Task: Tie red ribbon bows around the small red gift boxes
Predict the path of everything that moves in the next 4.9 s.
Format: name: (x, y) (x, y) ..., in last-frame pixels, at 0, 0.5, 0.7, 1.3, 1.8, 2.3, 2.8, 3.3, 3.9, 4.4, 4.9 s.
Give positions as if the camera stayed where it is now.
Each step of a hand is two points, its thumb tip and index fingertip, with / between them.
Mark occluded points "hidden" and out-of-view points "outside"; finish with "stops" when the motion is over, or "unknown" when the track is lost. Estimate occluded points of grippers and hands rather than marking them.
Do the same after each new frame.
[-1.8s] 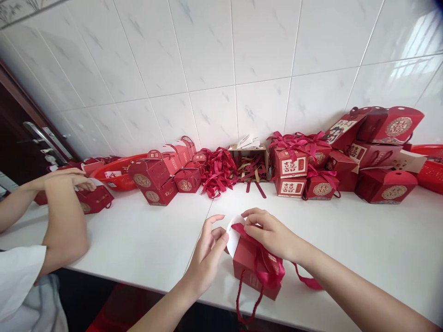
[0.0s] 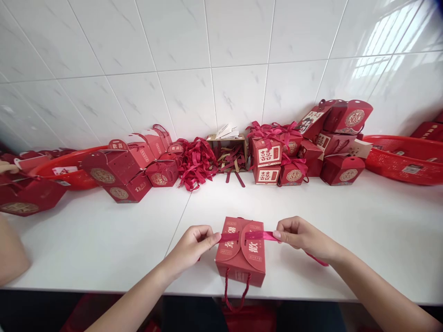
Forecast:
red gift box with gold characters and red cord handle: (241, 250) (242, 250) (248, 246) (248, 246) (249, 244) (248, 246) (247, 255) (247, 263) stops
red satin ribbon: (255, 236) (249, 237) (251, 231) (250, 236) (251, 232) (247, 227) (249, 227) (249, 220) (250, 221) (247, 182) (248, 178)
left hand: (222, 233)/(205, 247) (222, 232)/(212, 253) (222, 236)/(218, 255) (218, 235)/(215, 251) (215, 266)/(220, 265) (181, 216)/(189, 212) (205, 174)/(213, 173) (211, 125)/(226, 133) (219, 132)/(235, 146) (263, 167)/(237, 128) (245, 170)/(245, 141)
right hand: (272, 235)/(284, 245) (266, 233)/(270, 247) (267, 220)/(268, 231) (270, 229)/(274, 243) (276, 252)/(287, 276) (305, 209)/(297, 207) (292, 176)/(290, 181) (280, 162)/(284, 185) (278, 147)/(274, 154) (257, 167)/(260, 184) (257, 155)/(258, 183)

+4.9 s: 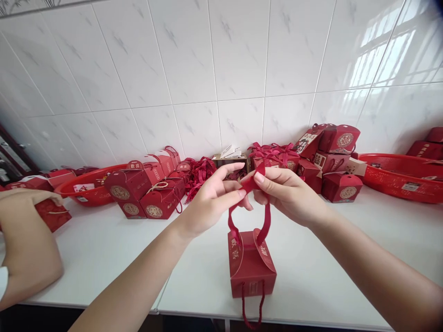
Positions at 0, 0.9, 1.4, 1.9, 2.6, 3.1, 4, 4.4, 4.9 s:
red satin ribbon: (249, 196) (248, 206) (251, 245) (250, 247) (251, 247) (252, 247) (268, 230) (261, 239) (253, 238)
left hand: (247, 189)/(246, 166) (240, 192)/(240, 164) (177, 244)/(192, 232) (235, 246)/(230, 241) (242, 251)/(227, 255) (241, 255)/(221, 251) (255, 237)/(251, 240) (248, 232)/(243, 216) (242, 257)/(248, 226)
right hand: (255, 178)/(256, 199) (264, 194)/(250, 194) (319, 232)/(325, 245) (266, 241)/(270, 245) (266, 243)/(273, 249) (268, 246)/(282, 258) (277, 231)/(278, 238) (265, 241)/(262, 245) (254, 239)/(252, 246)

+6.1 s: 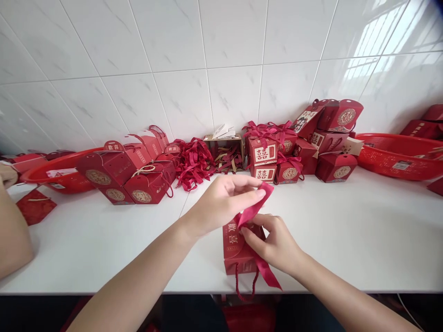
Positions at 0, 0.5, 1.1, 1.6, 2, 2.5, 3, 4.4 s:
red gift box with gold characters and red cord handle: (242, 249) (243, 246) (244, 250) (244, 253) (242, 249) (245, 258) (242, 260) (240, 257)
red satin ribbon: (249, 221) (247, 224) (242, 223) (243, 223) (248, 222) (246, 236) (246, 241) (244, 247)
left hand: (268, 194)/(271, 195) (243, 221)/(238, 222) (235, 228)/(232, 234) (236, 223)/(234, 227) (240, 222)/(237, 221) (237, 233)/(238, 237) (236, 236)/(240, 235) (233, 234)/(236, 234)
right hand: (243, 229)/(251, 243) (246, 219)/(247, 234) (247, 228)/(240, 225) (242, 225)/(241, 240) (242, 223)/(235, 231) (260, 239)/(253, 229) (255, 250)/(255, 240) (259, 256)/(232, 266)

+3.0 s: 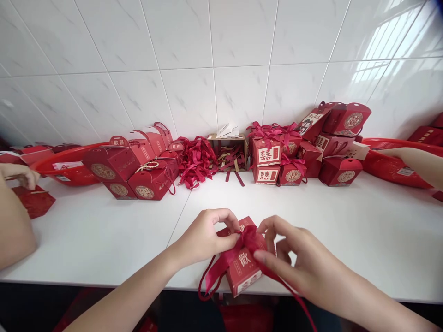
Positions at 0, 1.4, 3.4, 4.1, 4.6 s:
red satin ribbon: (248, 241) (245, 246) (250, 253) (244, 248) (248, 248)
right hand: (257, 250)/(257, 240) (261, 257)/(233, 265) (262, 249)/(245, 254) (263, 237)/(254, 226) (262, 233)/(268, 242)

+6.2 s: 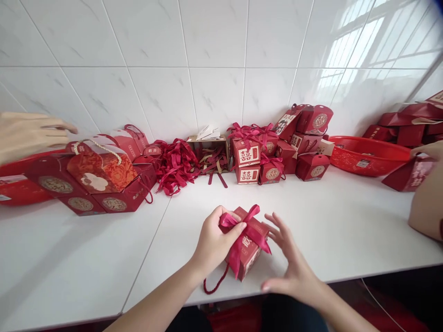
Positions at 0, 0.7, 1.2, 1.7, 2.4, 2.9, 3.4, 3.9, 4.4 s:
red gift box with gold characters and red cord handle: (245, 244) (276, 152) (275, 157) stops
red satin ribbon: (244, 230) (276, 135) (275, 143) stops
red satin ribbon: hidden hidden hidden (198, 205) (223, 212) (246, 227) (293, 258) (268, 251) (262, 243)
orange-red floral gift box with gold cord handle: (101, 172) (101, 172) (101, 172) (101, 172) (101, 172) (97, 175) (198, 232) (210, 230) (213, 233)
left hand: (245, 223)/(237, 224) (197, 225)/(193, 214) (173, 200)/(174, 196) (204, 223)/(206, 228) (148, 225)/(147, 221) (117, 176)/(71, 177) (187, 248)/(185, 204) (218, 248)/(220, 242) (214, 223)/(220, 214)
right hand: (259, 271)/(271, 215) (266, 153)/(294, 135) (236, 217)/(224, 206) (207, 197)/(202, 205) (271, 195)/(269, 190) unknown

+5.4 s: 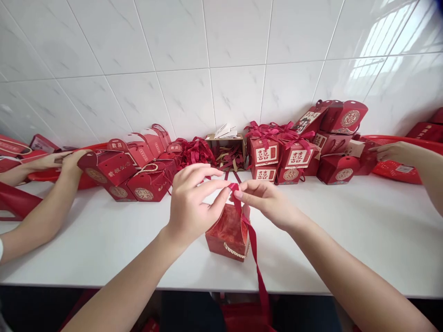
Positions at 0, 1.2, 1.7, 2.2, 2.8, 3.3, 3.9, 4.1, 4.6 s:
red satin ribbon: (252, 240) (251, 243) (247, 221) (255, 234) (253, 213) (246, 223) (243, 224) (245, 221) (241, 221)
left hand: (226, 187)/(229, 187) (207, 221)/(202, 211) (195, 217)/(188, 225) (214, 205)/(213, 213) (216, 210)/(197, 220) (220, 220)/(202, 231) (214, 225)/(202, 238) (205, 225)/(203, 224) (224, 230)/(230, 222)
right hand: (237, 191)/(235, 197) (222, 208)/(227, 222) (246, 198)/(244, 201) (249, 245)/(250, 246) (267, 212)/(282, 225) (256, 227)/(270, 240) (263, 224)/(268, 228) (265, 220)/(265, 218) (251, 222)/(253, 228)

